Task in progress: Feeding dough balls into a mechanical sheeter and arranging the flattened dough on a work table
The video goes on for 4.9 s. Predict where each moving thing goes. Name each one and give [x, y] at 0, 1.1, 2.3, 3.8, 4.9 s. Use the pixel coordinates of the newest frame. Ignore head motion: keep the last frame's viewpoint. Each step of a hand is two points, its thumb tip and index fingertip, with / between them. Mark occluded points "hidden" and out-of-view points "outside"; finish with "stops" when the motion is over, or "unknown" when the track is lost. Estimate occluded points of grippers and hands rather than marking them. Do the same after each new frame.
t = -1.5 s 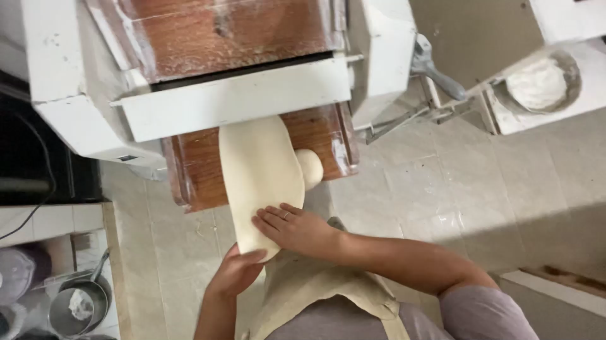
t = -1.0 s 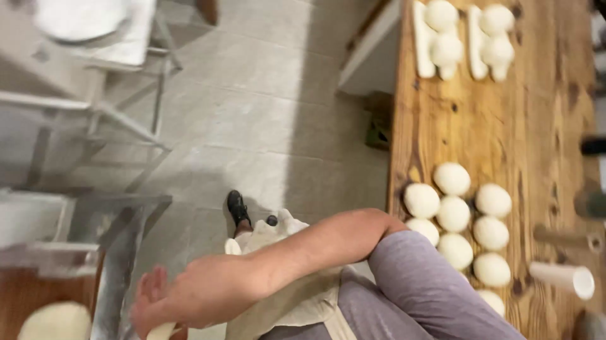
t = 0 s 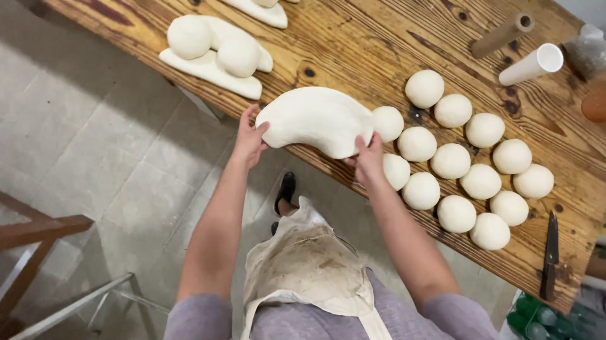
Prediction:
flattened dough sheet: [315, 118] [315, 96] [334, 44] hidden hidden
left hand: [268, 124]/[260, 108] [286, 108]/[284, 86] [321, 28]/[313, 28] [389, 272]/[391, 270] outside
right hand: [361, 135]/[366, 130] [340, 117]/[350, 109] [353, 48]/[361, 55] outside outside

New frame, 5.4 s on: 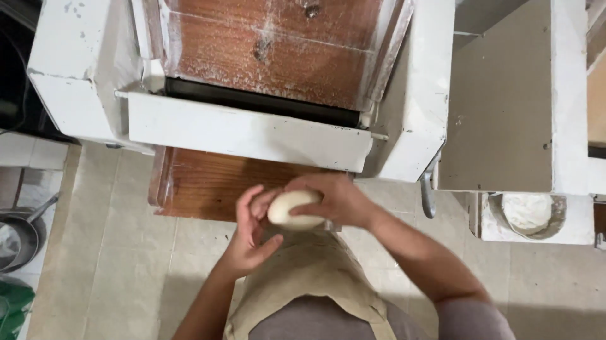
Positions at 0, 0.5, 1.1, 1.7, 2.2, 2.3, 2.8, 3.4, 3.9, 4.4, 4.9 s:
piece of pale dough: [295, 209] [271, 79] [267, 106] [258, 182] [269, 193] [275, 204] [291, 180] [279, 72] [286, 99] [267, 173] [272, 195]
gray metal sheeter lever: [428, 189] [428, 189] [428, 189] [425, 174] [450, 175] [447, 174] stops
left hand: [283, 235]/[260, 186] [257, 172]/[254, 158] [264, 149]/[261, 134] [260, 195]/[247, 174] [268, 212]/[256, 194] [271, 216]/[259, 198] [226, 221]/[257, 218] [243, 162]/[242, 159] [253, 153]/[262, 136] [270, 198]/[263, 175] [274, 225]/[262, 205]
right hand: [290, 212]/[284, 185] [281, 76]/[289, 67] [416, 215]/[409, 200] [410, 191]/[428, 180] [440, 193]/[454, 169] [423, 205]/[434, 185] [293, 157]/[281, 147] [289, 35]/[292, 27] [353, 170]/[347, 155] [439, 198]/[460, 178] [443, 195]/[446, 176]

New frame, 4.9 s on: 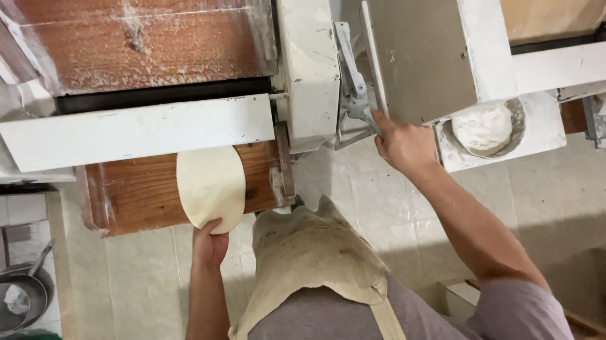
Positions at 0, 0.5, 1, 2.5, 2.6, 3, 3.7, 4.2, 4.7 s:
piece of pale dough: [211, 187] [214, 187] [158, 158] [193, 169] [196, 178] [224, 212] outside outside outside
gray metal sheeter lever: [369, 117] [356, 116] [356, 116] [356, 116] [356, 116] [356, 116] hidden hidden hidden
left hand: [221, 216]/[208, 200] [205, 206]/[208, 194] [118, 221]/[174, 202] [205, 211]/[206, 194] [206, 223]/[207, 205] [215, 274]/[239, 254] [395, 317]/[403, 314] outside outside
right hand: [379, 139]/[376, 117] [329, 164]/[331, 125] [154, 117]/[143, 116] [179, 200]/[163, 188] [189, 211]/[176, 204] [243, 261]/[224, 253] outside outside outside

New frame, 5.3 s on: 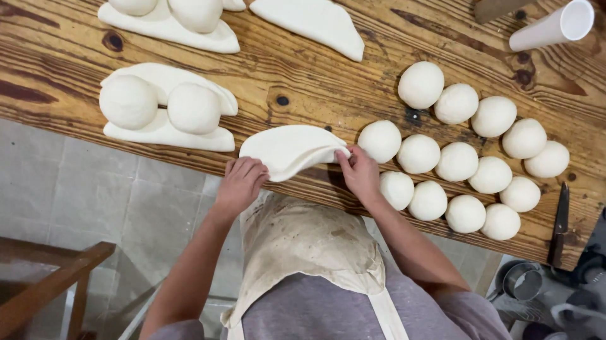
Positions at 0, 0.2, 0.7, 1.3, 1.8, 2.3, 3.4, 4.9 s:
piece of pale dough: [292, 150] [293, 151] [295, 139] [297, 137] [303, 93] [298, 56] [301, 67] [301, 67]
round dough ball: [379, 141] [379, 141] [379, 141] [379, 141] [379, 141] [379, 141] [327, 149] [290, 21]
round dough ball: [420, 85] [420, 85] [420, 85] [420, 85] [420, 85] [420, 85] [420, 85] [332, 34]
left hand: [273, 181]/[267, 169] [271, 179]/[266, 166] [285, 157]/[284, 136] [278, 154]/[266, 128] [273, 94]/[276, 78] [290, 78]/[292, 49] [306, 125]/[322, 114] [301, 25]/outside
right hand: [338, 154]/[341, 154] [339, 151]/[340, 152] [321, 157]/[327, 140] [316, 148]/[328, 125] [332, 95]/[335, 77] [300, 84]/[304, 57] [356, 123]/[354, 116] [310, 51]/[333, 7]

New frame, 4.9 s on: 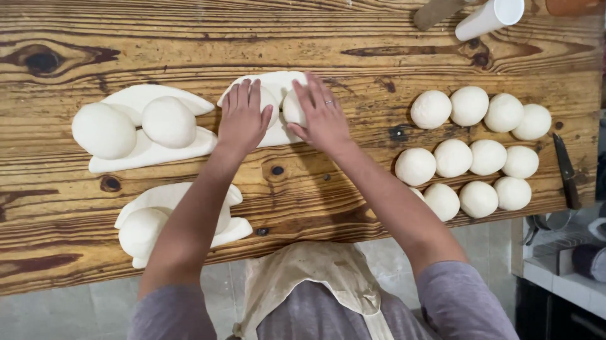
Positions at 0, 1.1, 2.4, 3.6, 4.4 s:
round dough ball: [259, 107] [319, 165] stops
round dough ball: [301, 108] [312, 127] stops
round dough ball: [416, 195] [416, 195] [321, 215] [324, 215] [405, 164]
round dough ball: [415, 166] [415, 166] [415, 166] [415, 166] [423, 214]
left hand: [271, 109]/[258, 83] [395, 214]/[390, 197] [333, 211]/[320, 201] [344, 230]/[309, 203] [411, 186]/[399, 143]
right hand: [288, 129]/[294, 87] [372, 337]/[371, 333] [438, 154]/[438, 143] [430, 139]/[430, 96] [434, 227]/[418, 200]

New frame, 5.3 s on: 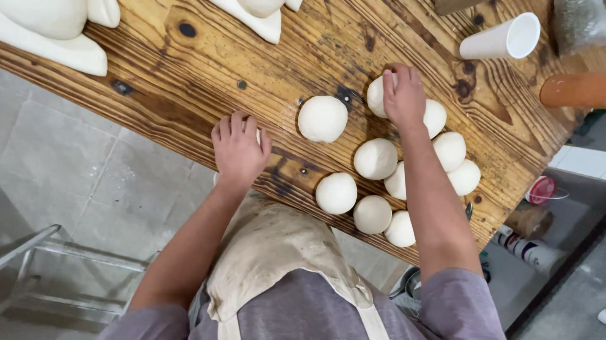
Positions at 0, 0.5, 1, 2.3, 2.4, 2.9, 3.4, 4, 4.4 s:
round dough ball: [322, 119] [315, 116] [309, 108] [287, 308] [267, 326] outside outside stops
round dough ball: [242, 142] [235, 135] [234, 137] outside outside outside outside outside outside
left hand: [263, 129]/[253, 126] [263, 133]/[253, 117] [270, 130]/[257, 91] unknown
right hand: [387, 72]/[388, 68] [303, 102]/[307, 101] [291, 77]/[305, 38] [266, 326]/[281, 316] outside outside outside outside outside

